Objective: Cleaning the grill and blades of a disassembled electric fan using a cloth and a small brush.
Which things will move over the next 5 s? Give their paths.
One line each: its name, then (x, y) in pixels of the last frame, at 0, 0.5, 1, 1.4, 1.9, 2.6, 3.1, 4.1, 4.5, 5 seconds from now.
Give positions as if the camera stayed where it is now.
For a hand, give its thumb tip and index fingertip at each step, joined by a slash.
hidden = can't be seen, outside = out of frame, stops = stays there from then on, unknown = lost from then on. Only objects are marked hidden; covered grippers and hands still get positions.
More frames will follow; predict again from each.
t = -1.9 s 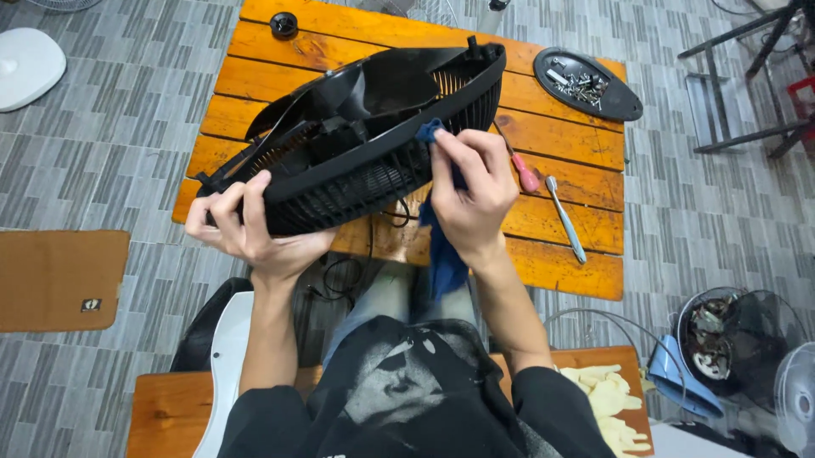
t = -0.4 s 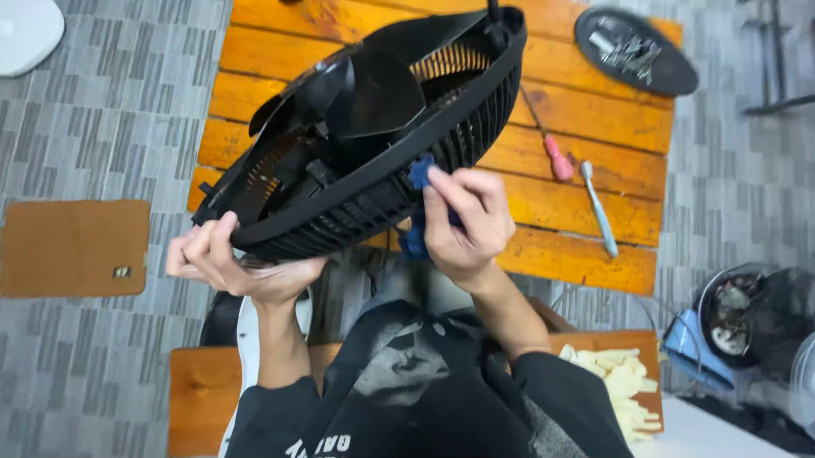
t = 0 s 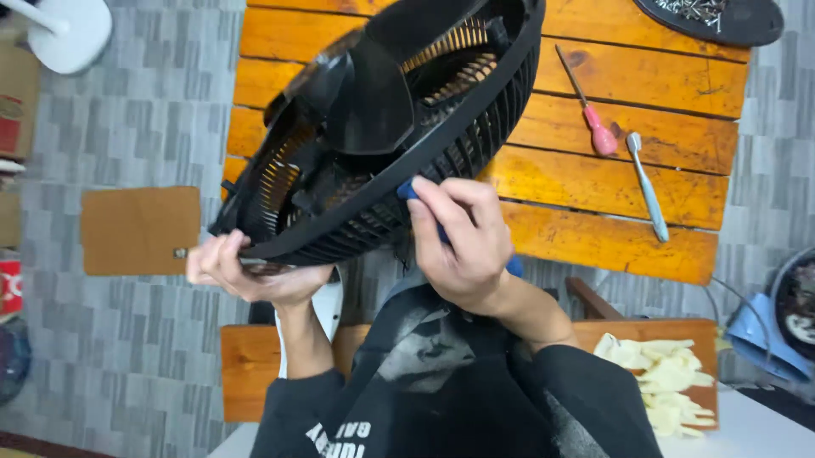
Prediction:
black fan grill with blades: (382, 134) (383, 131) (370, 131) (358, 138) (346, 129) (322, 130) (326, 136) (345, 133) stops
blue cloth: (427, 210) (473, 222) (455, 231) (480, 202) (496, 192) (475, 215) (444, 226) (457, 210) (484, 181) (447, 209)
left hand: (330, 229)/(234, 235) (340, 232)/(240, 236) (352, 222)/(254, 228) (350, 222)/(264, 231) (343, 208)/(252, 220) (310, 215)/(231, 221) (323, 221)/(236, 225) (345, 222)/(261, 226) (349, 229)/(264, 229) (350, 228)/(262, 233)
right hand: (419, 197)/(415, 184) (467, 203)/(467, 198) (468, 182)/(467, 174) (458, 149)/(464, 159) (481, 156)/(477, 163) (484, 170)/(479, 152) (461, 166)/(458, 162) (460, 179)/(459, 158) (467, 149)/(479, 136) (463, 147)/(469, 137)

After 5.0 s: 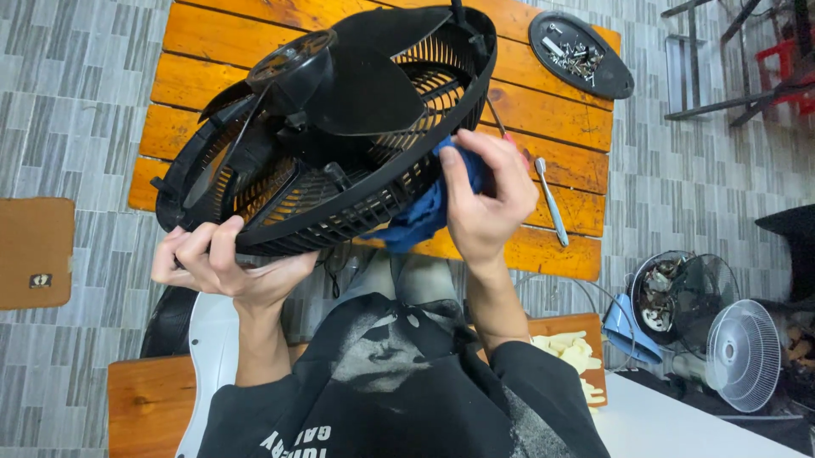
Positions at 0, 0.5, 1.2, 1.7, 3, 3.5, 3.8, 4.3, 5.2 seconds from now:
blue cloth: (433, 201) (424, 193) (439, 211) (430, 214) (430, 184) (434, 196) (439, 178) (440, 181) (410, 173)
left hand: (328, 223)/(235, 225) (318, 219)/(224, 226) (328, 229)/(232, 229) (310, 224)/(213, 230) (315, 229)/(211, 238) (301, 229)/(190, 237) (294, 228)/(187, 239) (291, 227)/(185, 240) (275, 226)/(174, 243)
right hand: (447, 147)/(456, 138) (434, 140)/(440, 134) (441, 153)/(449, 157) (429, 161)/(434, 158) (427, 153)/(441, 150) (437, 193)/(437, 188) (444, 169)/(459, 144) (435, 152)/(453, 174) (400, 165)/(394, 163)

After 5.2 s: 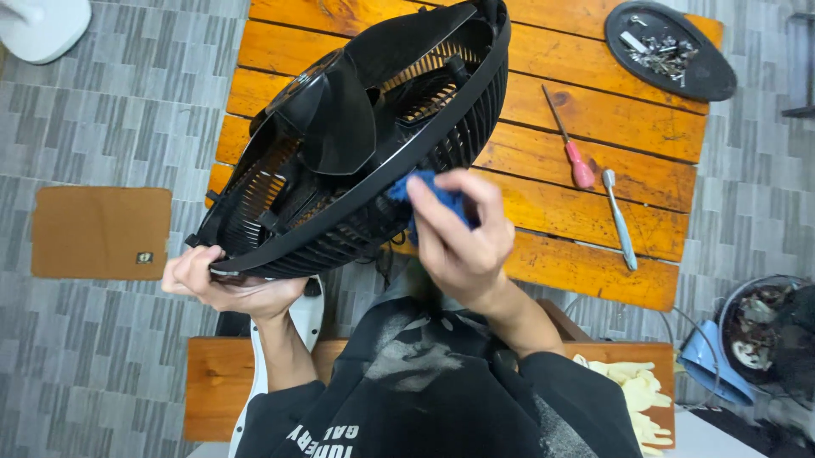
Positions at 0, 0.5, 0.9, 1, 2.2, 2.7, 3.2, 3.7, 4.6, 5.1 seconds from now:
black fan grill with blades: (359, 145) (377, 145) (385, 153) (383, 151) (374, 153) (371, 153) (369, 149) (366, 150) (357, 162) (321, 174)
blue cloth: (430, 201) (436, 212) (455, 230) (441, 236) (440, 229) (446, 230) (436, 220) (435, 216) (487, 195) (473, 240)
left hand: (305, 242)/(214, 257) (316, 251)/(231, 260) (328, 252)/(241, 264) (322, 252)/(238, 264) (326, 252)/(234, 266) (327, 260)/(235, 267) (322, 253)/(233, 266) (319, 256)/(234, 264) (310, 250)/(224, 249) (386, 247)/(266, 207)
right hand: (422, 191)/(413, 191) (428, 200)/(429, 199) (448, 205)/(454, 211) (443, 205)/(439, 201) (437, 211)/(434, 207) (436, 195)/(439, 206) (419, 214)/(426, 198) (424, 208)/(426, 202) (471, 201)/(482, 127) (435, 173)/(426, 119)

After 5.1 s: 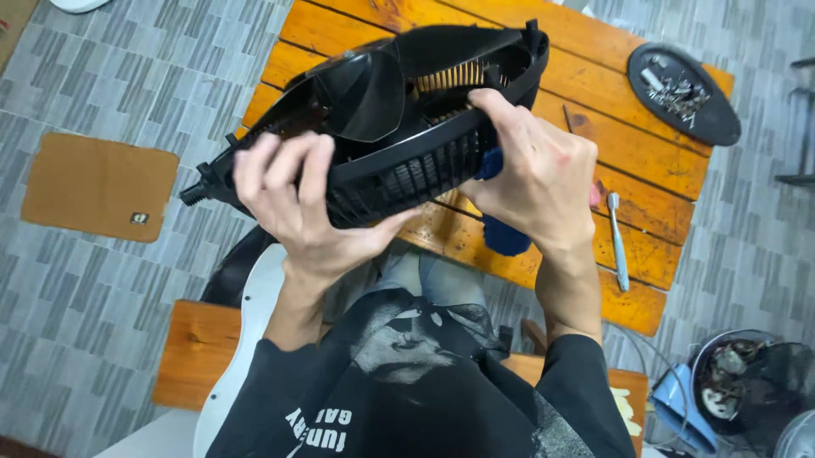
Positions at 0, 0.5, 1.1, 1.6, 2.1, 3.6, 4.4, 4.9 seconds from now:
black fan grill with blades: (376, 127) (388, 130) (369, 112) (375, 110) (371, 103) (368, 122) (353, 105) (374, 107)
blue cloth: (502, 214) (568, 198) (472, 160) (476, 168) (476, 198) (492, 184) (468, 176) (470, 192)
left hand: (421, 207)/(324, 145) (441, 159)/(413, 106) (425, 140)/(379, 82) (436, 136)/(372, 82) (426, 132)/(352, 76) (426, 154)/(409, 116) (393, 136)/(362, 109) (415, 151)/(374, 125)
right hand: (475, 149)/(482, 92) (530, 183)/(609, 90) (515, 135)/(499, 99) (507, 115)/(514, 113) (493, 171)/(488, 157) (510, 127)/(511, 121) (477, 142)/(482, 142) (495, 158)/(495, 160)

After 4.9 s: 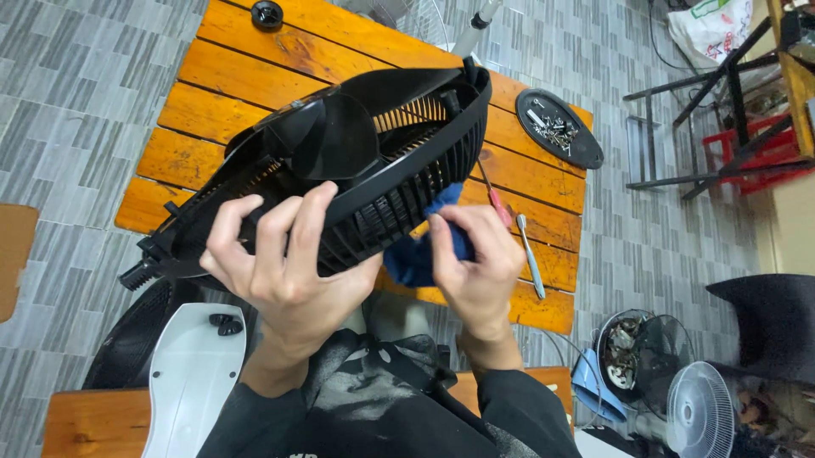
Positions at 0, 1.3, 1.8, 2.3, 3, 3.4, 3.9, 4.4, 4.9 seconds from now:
black fan grill with blades: (325, 172) (325, 177) (326, 186) (340, 180) (340, 183) (340, 192) (351, 194) (361, 188) (362, 175)
blue cloth: (423, 242) (437, 229) (448, 270) (437, 239) (443, 234) (449, 267) (451, 240) (450, 239) (460, 193)
left hand: (370, 210)/(328, 189) (362, 225)/(329, 204) (363, 232)/(338, 216) (361, 231)/(343, 217) (368, 237)/(336, 220) (381, 242)/(336, 228) (372, 249)/(330, 238) (369, 243)/(329, 232) (386, 235)/(302, 213)
right hand: (442, 209)/(442, 210) (443, 170)/(446, 175) (444, 213)/(448, 217) (440, 185)/(444, 184) (459, 180)/(462, 181) (454, 215)/(455, 219) (451, 207)/(454, 208) (457, 209)/(457, 209) (457, 161)/(458, 163)

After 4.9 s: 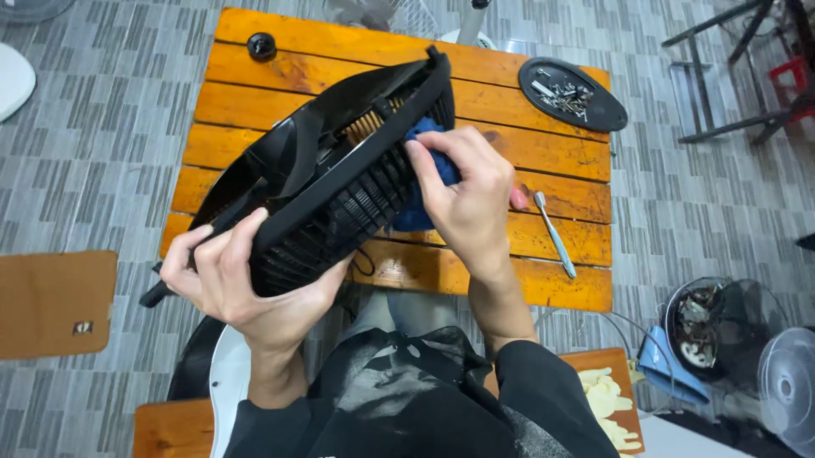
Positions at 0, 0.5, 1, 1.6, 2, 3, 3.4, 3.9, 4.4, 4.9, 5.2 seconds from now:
black fan grill with blades: (318, 176) (278, 163) (262, 138) (251, 172) (262, 181) (301, 180) (301, 192) (299, 186) (292, 187) (286, 186) (285, 186)
blue cloth: (423, 178) (401, 207) (401, 171) (397, 195) (411, 217) (405, 175) (430, 251) (416, 216) (395, 185) (409, 190) (428, 195)
left hand: (354, 229)/(263, 218) (303, 206)/(211, 175) (320, 166)/(237, 59) (323, 181)/(249, 111) (316, 200)/(267, 143) (320, 236)/(278, 196) (317, 256)/(283, 215) (314, 256)/(274, 225) (311, 262)/(271, 237) (311, 261)/(271, 240) (306, 256)/(259, 239)
right hand: (413, 147)/(417, 149) (378, 116)/(383, 123) (355, 49)/(362, 55) (374, 91)/(375, 94) (389, 144)/(394, 150) (389, 144)/(394, 147) (416, 183)/(416, 188) (402, 188)/(405, 187) (414, 160)/(396, 150) (435, 164)/(438, 165) (460, 173)/(466, 174)

